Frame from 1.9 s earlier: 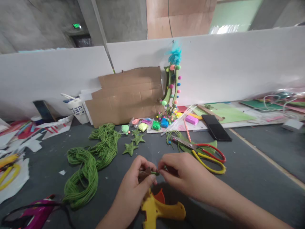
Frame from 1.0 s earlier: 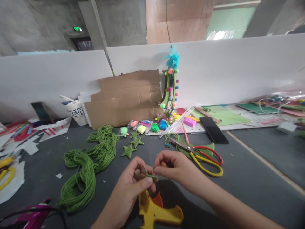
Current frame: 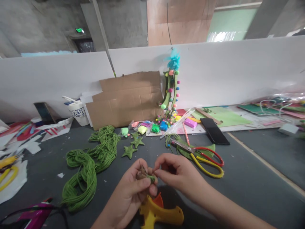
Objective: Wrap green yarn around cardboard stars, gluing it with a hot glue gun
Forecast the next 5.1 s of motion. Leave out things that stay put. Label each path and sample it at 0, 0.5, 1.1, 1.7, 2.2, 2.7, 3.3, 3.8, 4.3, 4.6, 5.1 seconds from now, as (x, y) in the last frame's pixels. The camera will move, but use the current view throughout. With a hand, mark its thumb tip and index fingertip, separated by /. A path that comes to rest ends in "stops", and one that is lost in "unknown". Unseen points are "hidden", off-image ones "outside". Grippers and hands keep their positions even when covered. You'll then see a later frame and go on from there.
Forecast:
cardboard star partly wrapped in green yarn: (147, 176) (143, 170) (142, 169) (141, 170) (143, 174) (144, 170) (141, 170) (142, 168) stops
green yarn strand: (154, 174) (151, 170) (151, 171) (166, 174) (166, 173) (166, 178) (166, 172) (165, 178) (167, 170) (150, 171) (165, 179)
left hand: (153, 180)/(147, 174) (147, 172)/(142, 168) (146, 170)/(141, 166) (148, 170)/(142, 168) (149, 174)/(145, 173) (149, 171)/(144, 169) (147, 170)/(141, 169) (148, 169)/(143, 167) (148, 168)/(144, 167) (146, 164)/(140, 163) (147, 167)/(141, 166)
right hand: (158, 173)/(155, 176) (157, 175)/(153, 178) (156, 177)/(157, 187) (157, 168)/(153, 168) (156, 171)/(157, 177) (154, 169)/(157, 171) (154, 167)/(152, 168) (153, 162)/(155, 170) (152, 166)/(155, 169) (150, 169)/(150, 164) (153, 163)/(153, 169)

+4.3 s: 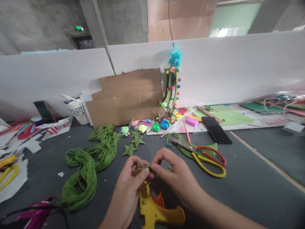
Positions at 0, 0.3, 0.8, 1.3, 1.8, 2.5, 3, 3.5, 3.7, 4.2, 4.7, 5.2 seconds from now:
cardboard star partly wrapped in green yarn: (142, 168) (142, 165) (142, 167) (145, 170) (144, 168) (138, 164) (139, 166) (149, 181) (150, 182) (146, 176) (142, 167) (131, 161)
green yarn strand: (168, 170) (150, 171) (166, 179) (155, 173) (154, 172) (166, 176) (174, 162) (160, 178) (169, 182) (157, 174) (151, 169) (165, 173)
yellow hot glue gun: (155, 212) (155, 212) (155, 212) (155, 212) (155, 212) (155, 212) (155, 212) (155, 212) (155, 212) (155, 212) (155, 212) (147, 209)
left hand: (149, 169)/(144, 167) (146, 164)/(140, 163) (148, 167)/(142, 166) (150, 172)/(145, 170) (149, 170)/(143, 167) (142, 165)/(136, 165) (144, 165)/(138, 165) (158, 182)/(154, 180) (159, 185)/(153, 182) (153, 177)/(145, 176) (146, 167)/(140, 165) (134, 163)/(131, 159)
right hand: (153, 166)/(155, 169) (150, 169)/(151, 163) (153, 163)/(154, 169) (153, 168)/(156, 172) (153, 167)/(155, 169) (157, 173)/(157, 180) (158, 179)/(148, 170) (164, 175)/(163, 182) (161, 173)/(161, 174) (156, 174)/(158, 175) (156, 168)/(156, 170) (156, 217)/(152, 202)

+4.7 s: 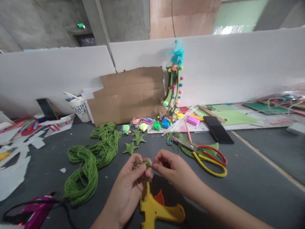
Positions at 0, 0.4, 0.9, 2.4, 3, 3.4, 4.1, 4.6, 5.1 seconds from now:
cardboard star partly wrapped in green yarn: (142, 164) (131, 158) (114, 163) (121, 171) (122, 171) (122, 169) (122, 170) (119, 155) (127, 153)
green yarn strand: (152, 167) (165, 171) (154, 165) (140, 186) (140, 186) (140, 186) (141, 185) (147, 178) (158, 167)
yellow hot glue gun: (156, 209) (147, 205) (180, 189) (180, 163) (180, 164) (179, 163) (180, 162) (181, 180) (149, 215)
left hand: (147, 165)/(141, 162) (135, 161)/(131, 157) (119, 162)/(112, 160) (124, 169)/(121, 167) (124, 171)/(121, 167) (125, 170)/(123, 167) (125, 169)/(121, 167) (122, 155)/(118, 153) (127, 155)/(126, 151)
right hand: (157, 166)/(157, 168) (156, 214)/(152, 199) (181, 210)/(173, 192) (166, 173)/(176, 201) (164, 175)/(177, 200) (163, 173)/(177, 198) (163, 172)/(179, 198) (174, 202)/(166, 197) (159, 218)/(154, 205)

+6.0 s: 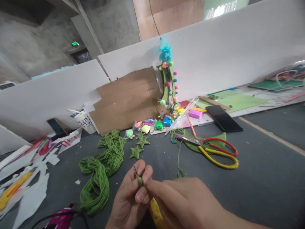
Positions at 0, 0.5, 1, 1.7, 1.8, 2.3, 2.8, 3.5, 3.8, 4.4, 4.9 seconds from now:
cardboard star partly wrapped in green yarn: (139, 179) (141, 170) (140, 170) (139, 170) (142, 172) (152, 186) (152, 198) (146, 169) (146, 169) (142, 171) (144, 171)
green yarn strand: (180, 171) (182, 171) (177, 157) (175, 161) (174, 161) (167, 185) (177, 154) (179, 154) (180, 159) (179, 156) (180, 158)
left hand: (141, 178)/(138, 177) (143, 171)/(139, 167) (142, 170)/(138, 165) (147, 168)/(144, 167) (150, 171)/(147, 170) (161, 189)/(158, 190) (159, 198)/(153, 202) (149, 170)/(145, 169) (148, 169)/(144, 170) (148, 167)/(144, 168) (149, 168)/(145, 168)
right hand: (157, 197)/(149, 201) (161, 197)/(151, 195) (163, 182)/(161, 192) (168, 192)/(159, 186) (166, 190)/(162, 188) (162, 180)/(164, 188) (160, 182)/(165, 189) (160, 174)/(156, 182) (164, 179)/(156, 179) (161, 177)/(163, 184) (164, 184)/(163, 190)

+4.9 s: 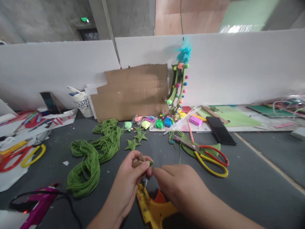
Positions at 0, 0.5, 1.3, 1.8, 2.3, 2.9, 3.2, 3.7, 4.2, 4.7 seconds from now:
cardboard star partly wrapped in green yarn: (143, 163) (133, 151) (127, 151) (130, 154) (130, 155) (129, 154) (129, 154) (120, 146) (143, 163) (143, 161)
green yarn strand: (180, 158) (151, 165) (150, 169) (150, 171) (149, 171) (150, 171) (149, 172) (152, 169) (155, 167) (160, 165)
yellow hot glue gun: (153, 210) (153, 210) (171, 170) (170, 165) (169, 165) (169, 167) (168, 169) (147, 209) (152, 210) (152, 210)
left hand: (149, 161)/(144, 160) (139, 151)/(133, 152) (133, 148)/(127, 149) (137, 152)/(132, 151) (137, 152)/(132, 151) (136, 151)/(133, 151) (136, 151)/(132, 152) (125, 144)/(120, 145) (148, 161)/(143, 161) (148, 160)/(144, 161)
right hand: (160, 179)/(159, 184) (163, 180)/(160, 181) (162, 182)/(169, 184) (161, 175)/(164, 177) (160, 173)/(159, 170) (159, 174)/(160, 175) (158, 176)/(167, 183) (157, 210)/(158, 207) (153, 170)/(151, 162) (158, 170)/(154, 169)

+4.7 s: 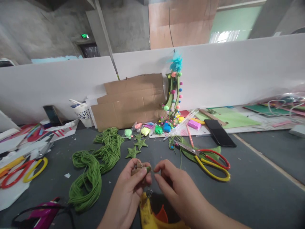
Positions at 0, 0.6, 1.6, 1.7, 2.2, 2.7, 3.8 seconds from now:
cardboard star partly wrapped in green yarn: (143, 169) (142, 171) (150, 181) (150, 179) (146, 170) (144, 173) (146, 170)
green yarn strand: (160, 172) (180, 161) (163, 182) (175, 189) (180, 158) (180, 160) (180, 157)
left hand: (147, 168)/(144, 169) (149, 169)/(145, 169) (159, 181)/(152, 179) (157, 178)/(151, 177) (149, 169)/(145, 170) stops
right hand: (158, 177)/(155, 177) (159, 178)/(157, 185) (164, 177)/(161, 181) (163, 176)/(161, 177) (158, 175)/(154, 179) (158, 179)/(158, 185) (159, 173)/(155, 178)

